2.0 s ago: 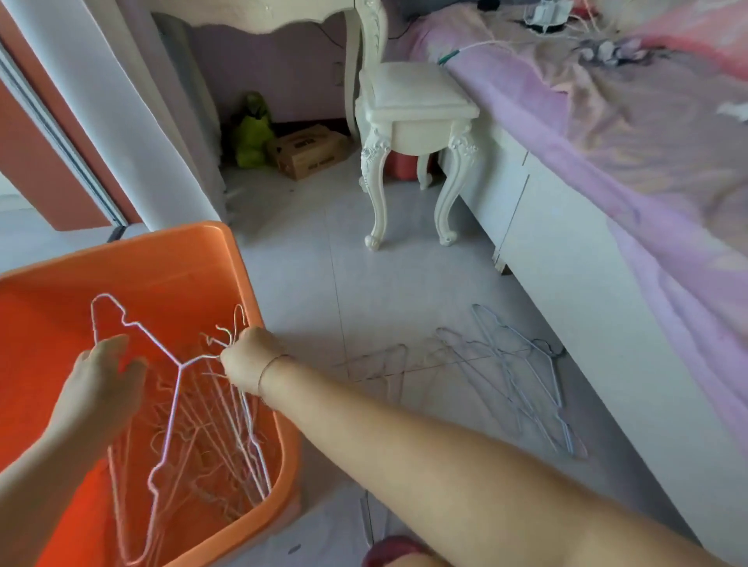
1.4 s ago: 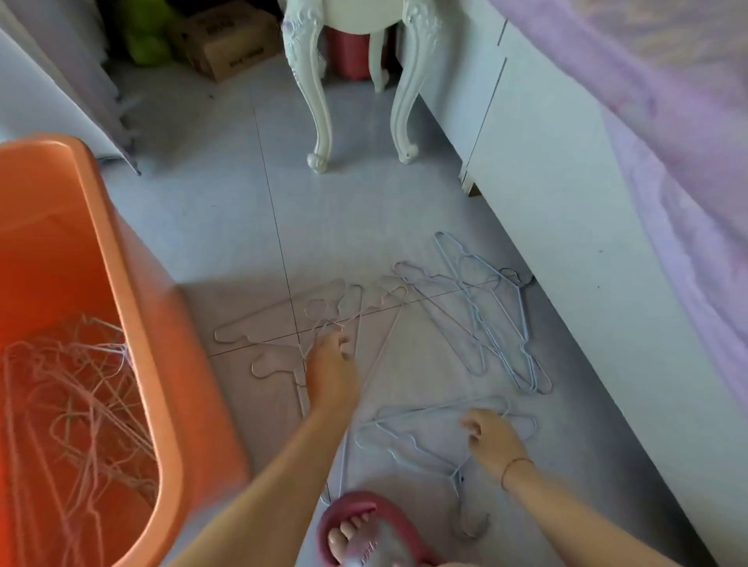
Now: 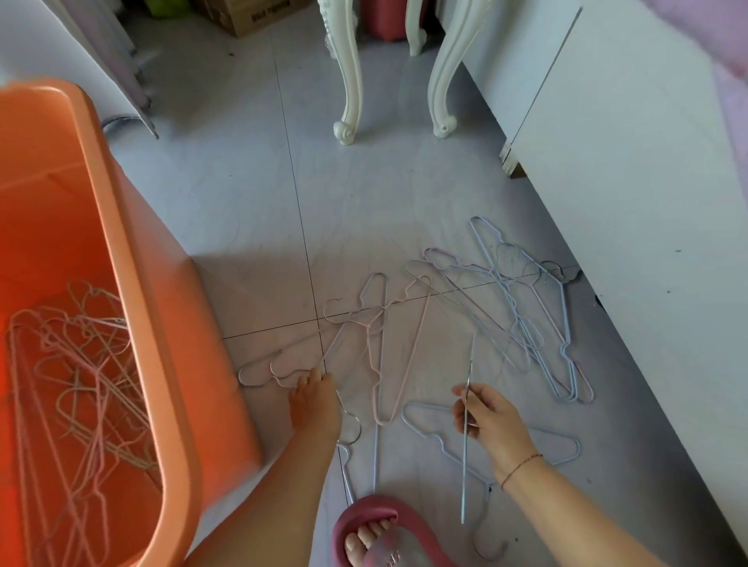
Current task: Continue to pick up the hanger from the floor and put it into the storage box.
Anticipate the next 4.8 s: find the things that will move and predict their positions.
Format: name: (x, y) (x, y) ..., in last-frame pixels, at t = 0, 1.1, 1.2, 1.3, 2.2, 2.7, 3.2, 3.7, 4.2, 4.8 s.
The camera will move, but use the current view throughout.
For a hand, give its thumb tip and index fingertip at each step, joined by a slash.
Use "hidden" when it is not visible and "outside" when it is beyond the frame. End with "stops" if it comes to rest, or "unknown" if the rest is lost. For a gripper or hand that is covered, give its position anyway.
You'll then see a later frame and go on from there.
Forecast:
light blue wire hanger: (466, 430) (463, 321) (405, 295) (333, 284) (384, 280) outside hidden hidden hidden hidden
white wire hanger: (313, 360) (129, 124) (43, 136) outside (162, 246) outside hidden hidden hidden hidden
peach wire hanger: (395, 339) (194, 298) (115, 322) outside (352, 350) (352, 350) (352, 350) (415, 313) (420, 326) (413, 301)
lavender wire hanger: (365, 380) (365, 380) (365, 380) (365, 380) (365, 380) (365, 380) (365, 380) (365, 380) (370, 381) (234, 297)
left hand: (326, 389)/(331, 381) outside/(29, 5) outside unknown
right hand: (462, 394)/(451, 394) (449, 245)/(436, 253) (388, 200)/(362, 210) (310, 187)/(280, 204) (384, 200)/(363, 227) outside (417, 285)/(397, 293) (445, 326)/(446, 340) (439, 336)/(440, 337) (398, 280)/(385, 274)

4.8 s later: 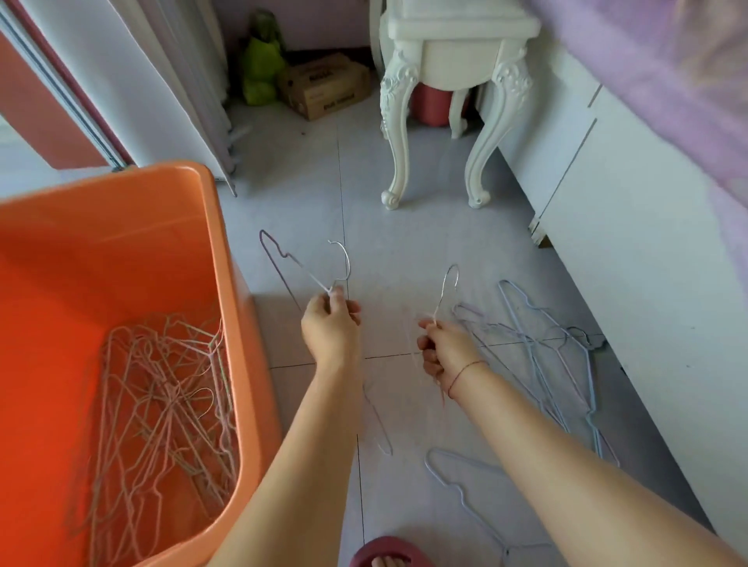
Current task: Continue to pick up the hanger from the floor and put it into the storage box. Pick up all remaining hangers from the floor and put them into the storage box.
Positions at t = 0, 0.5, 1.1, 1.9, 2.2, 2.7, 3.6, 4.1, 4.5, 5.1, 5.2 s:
peach wire hanger: (439, 345) (118, 305) hidden hidden hidden hidden hidden hidden hidden hidden hidden
gray-blue wire hanger: (491, 491) (491, 491) (491, 491) (443, 420) (434, 418) (402, 405) (396, 391) (399, 351) (209, 345) (62, 396) (56, 388)
pale blue wire hanger: (549, 362) (549, 362) (549, 362) (549, 362) (549, 362) (542, 354) (539, 352) (492, 289) (447, 288) (453, 340) (407, 310)
gray wire hanger: (503, 358) (503, 358) (503, 358) (503, 358) (503, 358) (503, 358) (503, 358) (496, 336) (438, 338) (423, 402) (423, 402)
left hand: (333, 285)/(351, 298) outside (221, 275)/(233, 250) (445, 449)/(449, 425) (414, 441)/(424, 429) (410, 423)/(409, 429) (392, 385)/(406, 385) (397, 324)/(416, 324) (177, 261)/(219, 254) outside/(39, 307) outside/(27, 294)
right hand: (428, 328)/(417, 322) (205, 207)/(164, 207) (415, 336)/(408, 333) (497, 426)/(490, 421) (541, 381)/(559, 369) (531, 393)/(542, 394) (520, 398)/(519, 395) (527, 340)/(506, 343) (465, 364)/(448, 363) (466, 402)/(452, 405) (441, 373)/(416, 386)

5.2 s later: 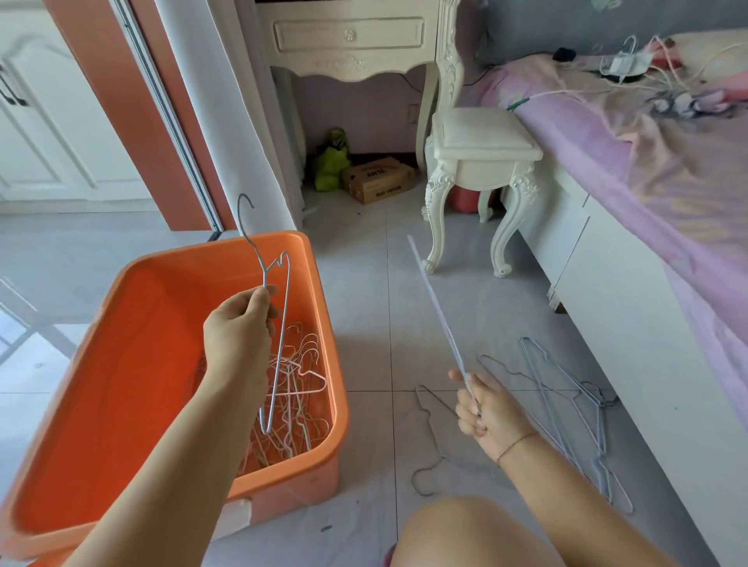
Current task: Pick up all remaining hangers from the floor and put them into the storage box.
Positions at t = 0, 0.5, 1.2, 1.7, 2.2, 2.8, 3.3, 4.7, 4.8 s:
gray-blue wire hanger: (275, 333) (191, 358) hidden hidden hidden hidden hidden hidden hidden
pale blue wire hanger: (444, 327) (271, 372) hidden hidden hidden hidden hidden hidden hidden
gray wire hanger: (446, 433) (446, 433) (446, 433) (446, 433) (449, 444) (439, 350) (239, 307) hidden hidden
periwinkle wire hanger: (573, 412) (573, 412) (569, 414) (516, 419) (499, 419) (477, 363) (308, 267) hidden hidden
mint green wire hanger: (563, 412) (563, 412) (563, 412) (563, 412) (563, 412) (563, 412) hidden (483, 402) (462, 407)
left hand: (260, 287)/(278, 285) (180, 300)/(165, 314) (432, 417)/(434, 421) (415, 463)/(408, 461) (418, 472)/(416, 475) (427, 365)/(439, 365) (172, 239)/(189, 221) (470, 413)/(476, 422) (471, 413)/(473, 421)
right hand: (466, 374)/(449, 379) (329, 326)/(328, 351) (594, 441)/(593, 453) (547, 450)/(544, 442) (521, 433)/(516, 424) (491, 355)/(483, 352) (312, 252)/(297, 242) (508, 417)/(513, 416) (498, 426)/(489, 421)

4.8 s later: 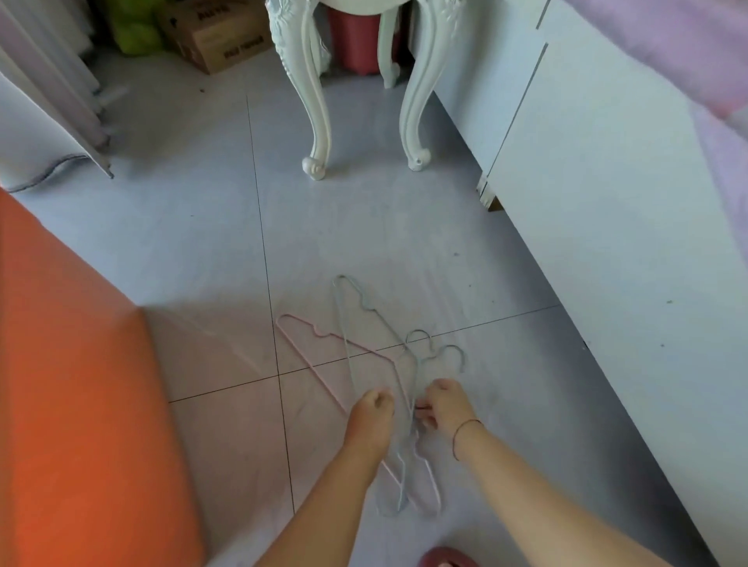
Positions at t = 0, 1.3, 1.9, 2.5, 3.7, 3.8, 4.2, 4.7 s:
mint green wire hanger: (380, 380) (300, 374) (1, 392) outside hidden hidden hidden outside
light pink wire hanger: (365, 392) (330, 416) (321, 375) outside hidden hidden hidden hidden
bunch of wire hangers: outside outside outside outside (34, 492) (39, 490) (24, 522) outside
left hand: (392, 393)/(397, 398) (284, 394)/(297, 390) outside unknown
right hand: (430, 396)/(418, 394) (365, 419)/(367, 419) (253, 337)/(198, 290) outside unknown

